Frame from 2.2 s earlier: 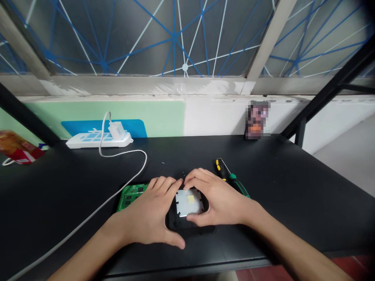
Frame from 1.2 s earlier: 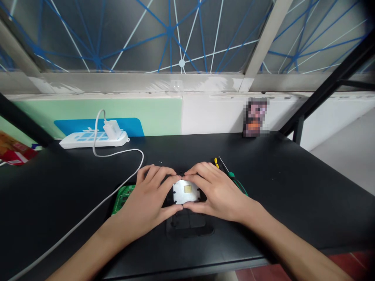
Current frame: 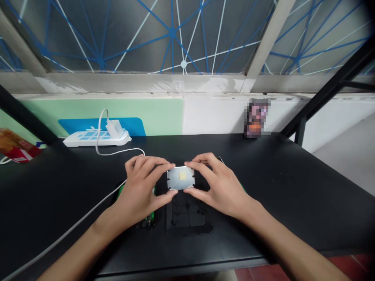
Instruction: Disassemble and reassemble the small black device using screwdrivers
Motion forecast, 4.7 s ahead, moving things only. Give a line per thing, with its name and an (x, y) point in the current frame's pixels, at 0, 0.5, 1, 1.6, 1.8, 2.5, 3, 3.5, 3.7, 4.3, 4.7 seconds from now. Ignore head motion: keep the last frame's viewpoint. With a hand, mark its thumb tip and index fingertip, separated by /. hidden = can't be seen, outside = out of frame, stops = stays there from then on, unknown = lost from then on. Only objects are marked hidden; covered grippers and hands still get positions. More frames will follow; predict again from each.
silver metal plate with yellow pad: (180, 178) (181, 177) (181, 178) (183, 181) (182, 185) (177, 179) (186, 197) (183, 194) (182, 192) (180, 182) (180, 178)
left hand: (172, 183)/(174, 169) (172, 182)/(175, 168) (172, 183)/(174, 168) (171, 187)/(174, 169) (174, 191)/(176, 173) (178, 189)/(177, 168) (187, 209)/(188, 178) (184, 204)/(185, 178) (183, 201)/(184, 175) (175, 191)/(174, 170) (172, 185)/(174, 168)
right hand: (187, 188)/(188, 166) (187, 185)/(188, 165) (187, 187)/(188, 166) (186, 196)/(187, 169) (184, 204)/(184, 174) (182, 207)/(181, 164) (179, 213)/(176, 180) (180, 203)/(176, 179) (181, 198)/(177, 175) (183, 192)/(182, 165) (185, 189)/(184, 164)

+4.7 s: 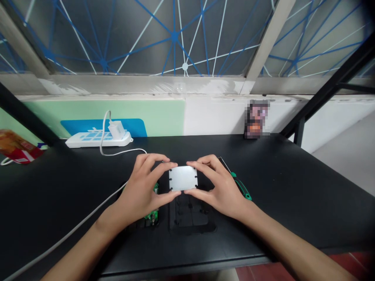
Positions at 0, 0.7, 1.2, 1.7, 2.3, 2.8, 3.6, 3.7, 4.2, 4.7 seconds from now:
silver metal plate with yellow pad: (183, 178) (183, 179) (183, 181) (183, 183) (182, 184) (179, 177) (186, 196) (186, 196) (180, 188) (183, 181)
left hand: (175, 185)/(176, 168) (174, 187)/(176, 168) (173, 187)/(177, 169) (172, 188)/(178, 170) (179, 192)/(182, 173) (183, 193)/(178, 164) (191, 215)/(189, 177) (191, 215)/(189, 178) (186, 206)/(182, 172) (183, 194)/(178, 167)
right hand: (187, 189)/(187, 164) (188, 190)/(187, 166) (185, 195)/(187, 169) (184, 199)/(186, 171) (184, 212)/(184, 166) (181, 200)/(182, 167) (177, 210)/(181, 180) (178, 209)/(181, 179) (180, 204)/(180, 174) (188, 198)/(186, 168)

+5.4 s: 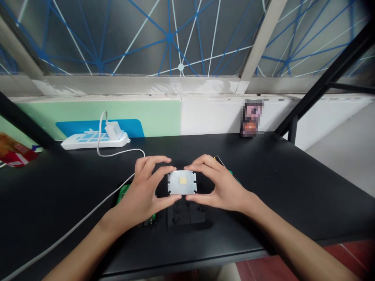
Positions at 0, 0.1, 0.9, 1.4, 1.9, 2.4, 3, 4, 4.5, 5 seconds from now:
silver metal plate with yellow pad: (182, 183) (183, 183) (188, 202) stops
yellow and black screwdriver: (214, 158) (214, 158) (214, 158) (214, 158) (214, 158) (214, 158) (214, 158) (216, 160) (215, 158) (221, 142)
left hand: (175, 189)/(175, 172) (175, 190)/(175, 172) (187, 221)/(181, 199) (187, 218)/(182, 199) (186, 213)/(183, 196) (187, 213)/(185, 196) (186, 215)/(185, 196) (189, 248)/(189, 193) (183, 249)/(187, 195) (183, 251)/(187, 197)
right hand: (187, 198)/(186, 170) (188, 198)/(186, 170) (195, 222)/(193, 196) (193, 226)/(191, 196) (193, 222)/(190, 194) (194, 222)/(192, 195) (193, 222)/(191, 194) (209, 160)/(218, 159) (212, 159)/(215, 158) (225, 137)/(223, 129)

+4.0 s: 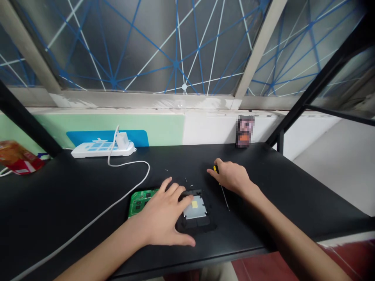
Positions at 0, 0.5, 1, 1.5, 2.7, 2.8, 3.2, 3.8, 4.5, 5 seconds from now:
yellow and black screwdriver: (216, 169) (215, 167) (220, 154) (217, 154) (215, 156) (216, 156) (218, 157) (213, 160) stops
left hand: (196, 250)/(194, 199) (191, 250)/(192, 202) (191, 252)/(192, 203) (191, 251)/(192, 203) (189, 247)/(190, 203) (188, 245)/(189, 203) (187, 246)/(188, 203) (188, 247)/(188, 203) (189, 247)/(189, 203) (191, 249)/(188, 203)
right hand: (209, 169)/(217, 167) (212, 168)/(214, 166) (223, 149)/(221, 142) (215, 156)/(221, 147) (213, 157)/(218, 148) (214, 156)/(219, 147) (215, 155)/(218, 147) (210, 158)/(212, 150) stops

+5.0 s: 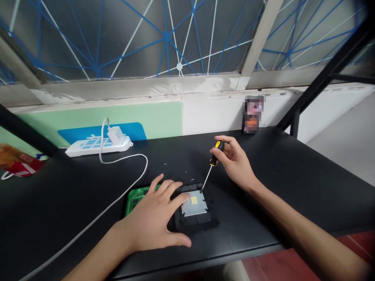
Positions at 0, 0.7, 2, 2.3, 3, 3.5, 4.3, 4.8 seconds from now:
left hand: (193, 249)/(190, 199) (210, 232)/(200, 193) (214, 236)/(203, 194) (214, 237)/(201, 193) (214, 237)/(201, 194) (212, 234)/(202, 195) (212, 234)/(200, 197) (212, 238)/(204, 199)

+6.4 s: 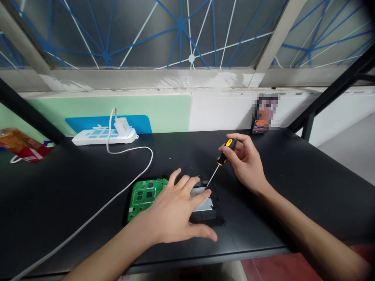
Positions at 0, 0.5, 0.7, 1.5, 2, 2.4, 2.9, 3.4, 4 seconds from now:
left hand: (220, 243)/(211, 192) (219, 243)/(211, 192) (219, 242)/(211, 193) (214, 224)/(207, 191) stops

